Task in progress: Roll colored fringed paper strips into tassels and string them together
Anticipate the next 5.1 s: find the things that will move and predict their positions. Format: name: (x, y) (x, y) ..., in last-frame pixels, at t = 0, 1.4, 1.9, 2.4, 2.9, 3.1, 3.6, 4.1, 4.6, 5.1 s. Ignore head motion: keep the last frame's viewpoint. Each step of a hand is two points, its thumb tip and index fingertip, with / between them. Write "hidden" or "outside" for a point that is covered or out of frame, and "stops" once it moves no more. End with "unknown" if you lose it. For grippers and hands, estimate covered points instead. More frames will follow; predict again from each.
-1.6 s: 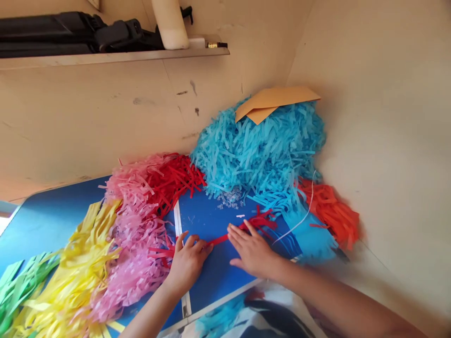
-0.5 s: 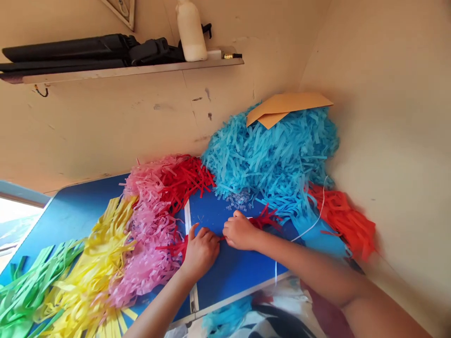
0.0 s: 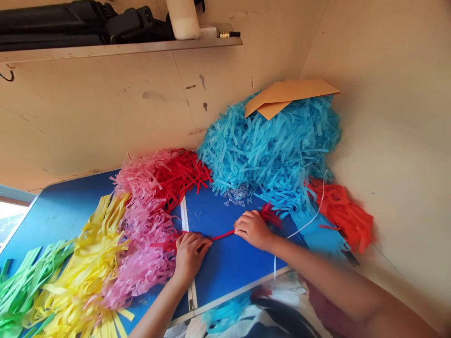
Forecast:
red fringed paper tassel: (222, 236) (246, 294) (228, 298) (211, 306) (222, 299) (222, 301) (223, 300) (220, 301) (220, 241) (240, 251)
left hand: (210, 240)/(211, 243) (215, 262)/(222, 260) (218, 268)/(224, 264) (204, 247)/(207, 254) (224, 247)/(228, 251) (226, 250)/(232, 251) (232, 257)/(229, 253) (236, 257)/(239, 260) (238, 255)/(245, 254) (253, 247)/(249, 252)
right hand: (235, 231)/(238, 234) (221, 264)/(226, 268) (222, 261)/(223, 260) (230, 206)/(226, 207) (231, 246)/(231, 247) (234, 245)/(233, 247) (234, 253)/(234, 247) (242, 254)/(245, 255) (248, 249)/(247, 243) (255, 247)/(251, 242)

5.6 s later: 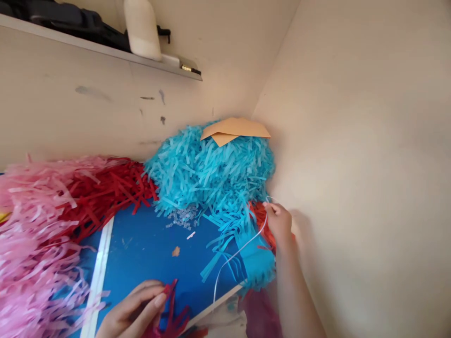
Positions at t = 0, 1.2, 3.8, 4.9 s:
red fringed paper tassel: (170, 317) outside hidden outside
pink fringed paper tassel: hidden hidden (33, 305) outside
white string: (243, 247) (182, 270) hidden hidden
left hand: (170, 294)/(169, 292) (119, 313)/(121, 309) (34, 265)/(61, 255) (140, 315)/(142, 315)
right hand: (262, 203)/(257, 207) (140, 301)/(148, 327) unknown

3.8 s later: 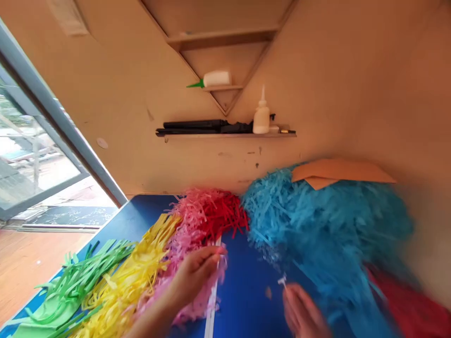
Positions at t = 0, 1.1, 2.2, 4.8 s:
pink fringed paper tassel: (216, 272) outside outside hidden
left hand: (219, 248)/(221, 248) (262, 329)/(260, 332) (254, 316)/(252, 320) (151, 271)/(150, 271)

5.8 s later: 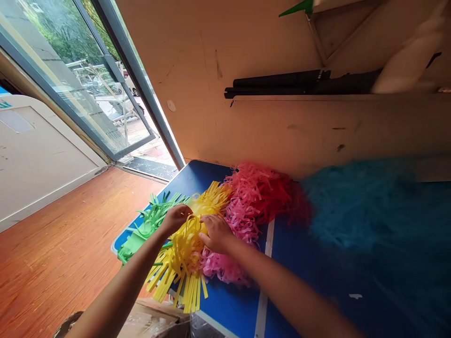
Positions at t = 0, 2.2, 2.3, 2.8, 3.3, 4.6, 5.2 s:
yellow fringed paper tassel: (197, 214) (324, 257) (326, 257) (329, 308) (323, 309) (323, 304) (331, 307)
left hand: (192, 215)/(191, 217) (287, 259)/(317, 249) (296, 266)/(325, 257) (317, 316)/(332, 314) (256, 265)/(269, 256) (304, 282)/(298, 289) (314, 310)/(317, 305)

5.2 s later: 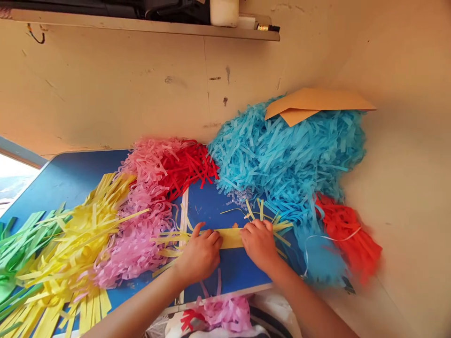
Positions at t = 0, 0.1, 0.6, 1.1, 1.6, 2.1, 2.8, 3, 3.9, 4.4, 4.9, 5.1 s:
yellow fringed paper tassel: (231, 238) (229, 236) (226, 235) (227, 235) (227, 233) (229, 233) (228, 230) (227, 232) (228, 231) (226, 231) stops
left hand: (219, 248)/(223, 243) (220, 254)/(224, 241) (209, 240)/(218, 239) (216, 240)/(218, 241) (214, 232)/(213, 238) (215, 228)/(216, 227) (221, 231)/(224, 232) (215, 234)/(221, 235) (213, 230)/(213, 232) (220, 235)/(224, 235) stops
right hand: (242, 232)/(240, 237) (241, 240)/(236, 239) (244, 239)/(238, 236) (238, 243)/(238, 237) (241, 231)/(245, 237) (246, 224)/(247, 222) (231, 229)/(232, 231) (235, 231)/(236, 235) (243, 227)/(243, 230) (232, 228)/(235, 233) (232, 227)/(235, 229) (230, 229)/(232, 233)

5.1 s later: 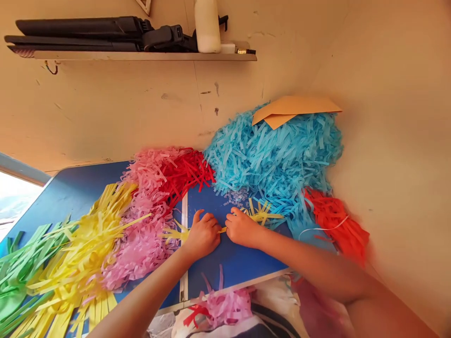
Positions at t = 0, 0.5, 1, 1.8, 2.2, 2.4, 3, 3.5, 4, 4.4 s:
yellow fringed paper tassel: (223, 230) (221, 230) (226, 231) (225, 229) (225, 227) (227, 239) (224, 288) (213, 280) (221, 281) (223, 290)
left hand: (218, 234)/(221, 234) (219, 228)/(220, 232) (213, 231)/(214, 233) (220, 231)/(227, 232) (222, 230)/(226, 232) (219, 238)/(226, 238) (226, 249)/(231, 249) (207, 235)/(208, 241) (225, 237)/(225, 242) (231, 241)/(232, 246)
right hand: (228, 229)/(231, 234) (225, 229)/(227, 229) (239, 228)/(241, 229) (230, 229)/(231, 233) (228, 227)/(229, 232) (227, 236)/(225, 245) (228, 246)/(228, 243) (249, 208)/(246, 208) (240, 230)/(235, 232) (239, 238)/(236, 234)

